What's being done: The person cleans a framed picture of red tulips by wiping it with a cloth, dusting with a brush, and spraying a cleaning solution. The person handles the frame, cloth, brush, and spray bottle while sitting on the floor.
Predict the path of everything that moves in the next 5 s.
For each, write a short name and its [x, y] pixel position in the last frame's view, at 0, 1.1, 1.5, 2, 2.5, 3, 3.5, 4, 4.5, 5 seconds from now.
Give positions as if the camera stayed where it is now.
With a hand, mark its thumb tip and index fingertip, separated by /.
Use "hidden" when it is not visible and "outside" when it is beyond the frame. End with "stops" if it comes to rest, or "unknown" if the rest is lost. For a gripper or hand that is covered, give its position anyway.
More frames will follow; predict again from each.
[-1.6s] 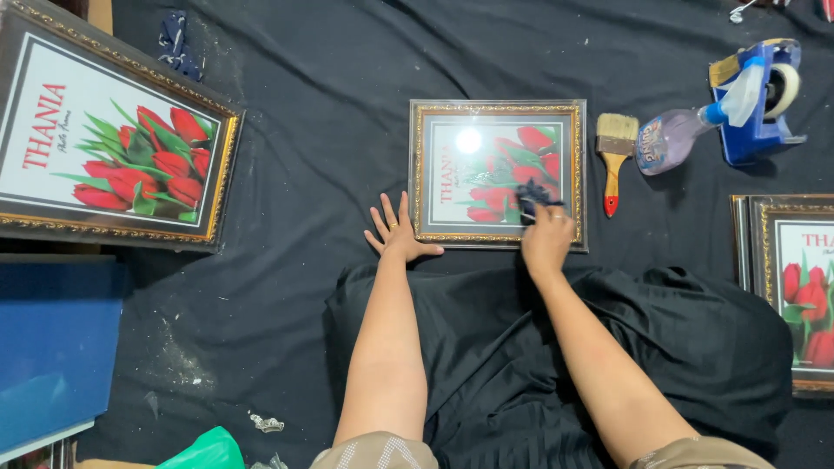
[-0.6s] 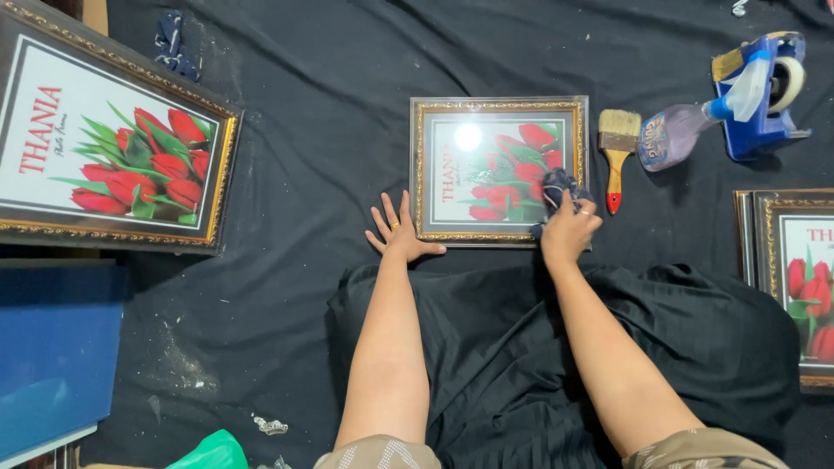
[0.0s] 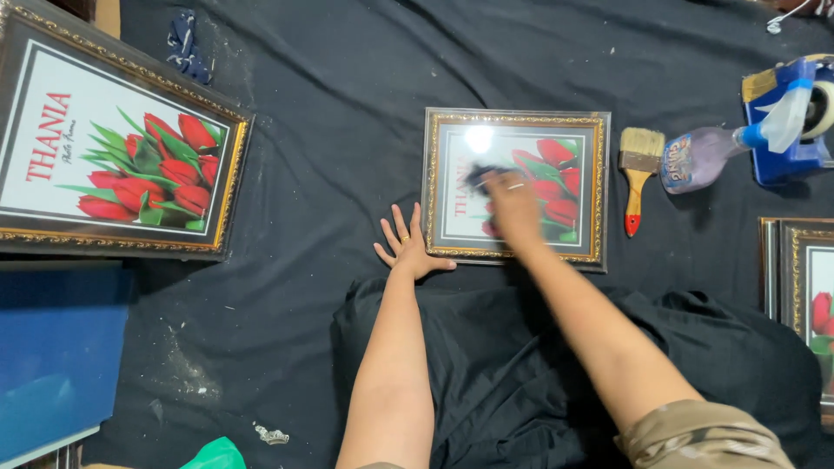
dark blue patterned wiping cloth: [485, 179] [544, 113] [444, 114] [555, 111] [518, 146] [460, 167] [575, 204] [457, 234] [498, 238] [476, 243]
right hand: [493, 195]/[488, 184] [535, 142]/[543, 114] [460, 134]/[449, 116] [549, 140]/[552, 118] [530, 157]/[523, 151] [457, 168]/[471, 178] [579, 231]/[580, 209] [478, 249]/[465, 240] [504, 256]/[493, 244] [498, 252]/[487, 241]

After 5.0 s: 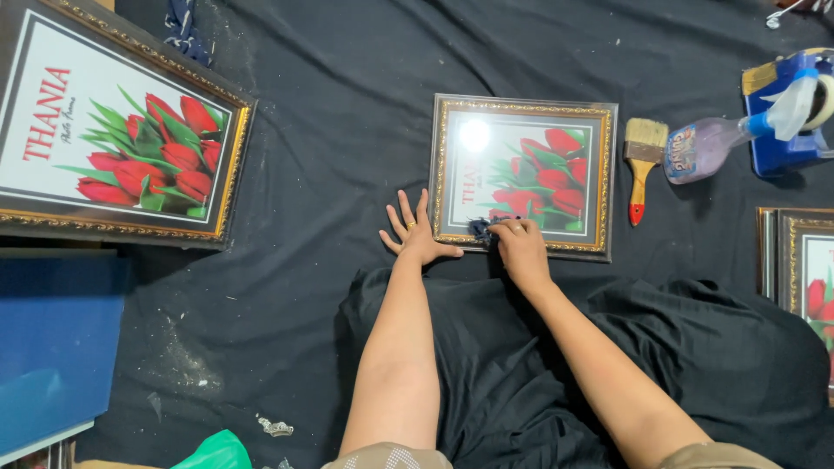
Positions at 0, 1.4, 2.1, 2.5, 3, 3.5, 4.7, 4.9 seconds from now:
dark blue patterned wiping cloth: [482, 231] [437, 218] [443, 225] [473, 229] [469, 239] [444, 229] [453, 232] [441, 231]
left hand: [459, 257]/[424, 191] [445, 249]/[424, 191] [444, 249]/[422, 192] [458, 255]/[423, 190] [457, 256]/[424, 190] [450, 254]/[425, 191] stops
right hand: [504, 240]/[493, 229] [447, 234]/[443, 227] [451, 240]/[445, 231] [481, 240]/[475, 229] [483, 241]/[477, 234] [458, 239]/[453, 233] [463, 240]/[458, 233] [457, 238]/[451, 234]

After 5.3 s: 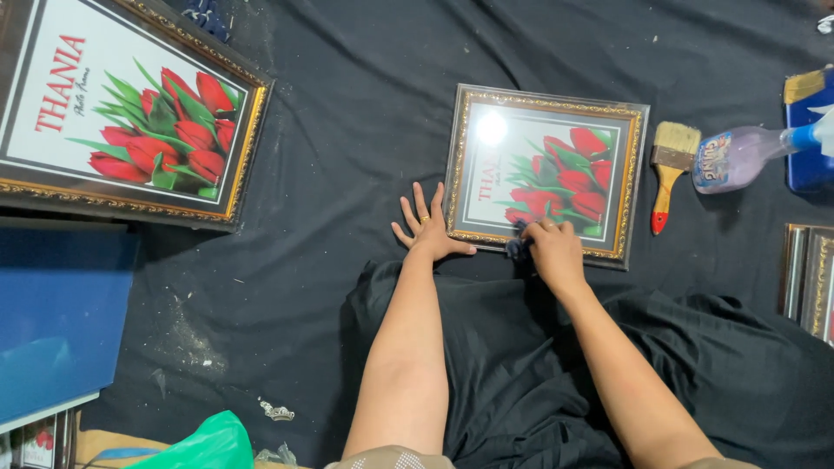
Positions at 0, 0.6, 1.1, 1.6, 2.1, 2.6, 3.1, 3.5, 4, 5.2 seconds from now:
dark blue patterned wiping cloth: [519, 242] [453, 225] [481, 234] [483, 237] [502, 238] [538, 242] [569, 255] [545, 250] [556, 251] [592, 250]
right hand: [537, 246]/[530, 239] [459, 234]/[459, 227] [491, 240]/[486, 232] [497, 242]/[491, 233] [513, 243]/[507, 237] [550, 246]/[545, 240] [584, 254]/[581, 245] [558, 250]/[553, 241] [571, 252]/[566, 243] [605, 246]/[609, 241]

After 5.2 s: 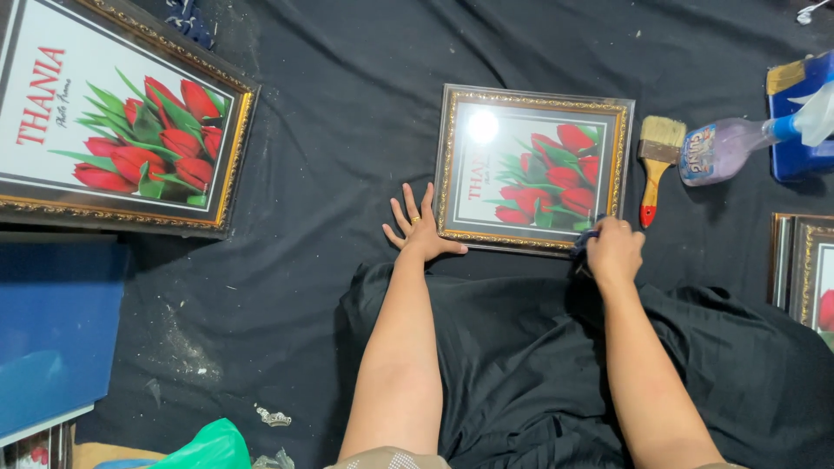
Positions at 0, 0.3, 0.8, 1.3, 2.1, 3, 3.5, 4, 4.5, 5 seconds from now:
dark blue patterned wiping cloth: [584, 244] [554, 241] [553, 242] [568, 236] [563, 232] [574, 226] [524, 228] [476, 222] [447, 222] [474, 223]
left hand: [466, 252]/[429, 184] [465, 254]/[430, 185] [465, 254]/[430, 185] [465, 253]/[430, 185] [466, 255]/[430, 186] [465, 254]/[430, 185] [465, 256]/[430, 186] [466, 255]/[430, 186] [437, 247]/[430, 186] [465, 255]/[431, 185]
right hand: [596, 240]/[600, 234] [563, 244]/[562, 238] [559, 245]/[561, 237] [575, 238]/[580, 230] [571, 236]/[575, 229] [580, 238]/[586, 229] [527, 238]/[529, 226] [477, 236]/[479, 223] [455, 236]/[451, 224] [489, 231]/[483, 221]

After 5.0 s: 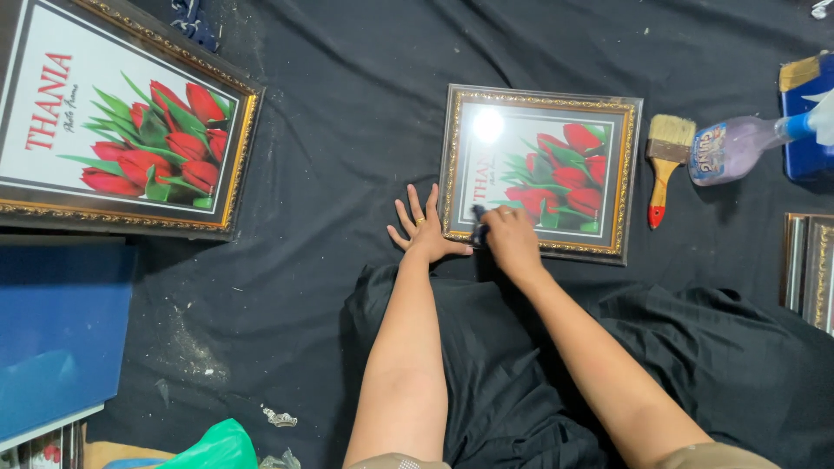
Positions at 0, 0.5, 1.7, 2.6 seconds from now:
dark blue patterned wiping cloth: [478, 224] [579, 227] [512, 208] [473, 207]
right hand: [494, 233]/[487, 222] [594, 225]/[594, 219] [507, 226]/[511, 212] [473, 229]/[472, 218]

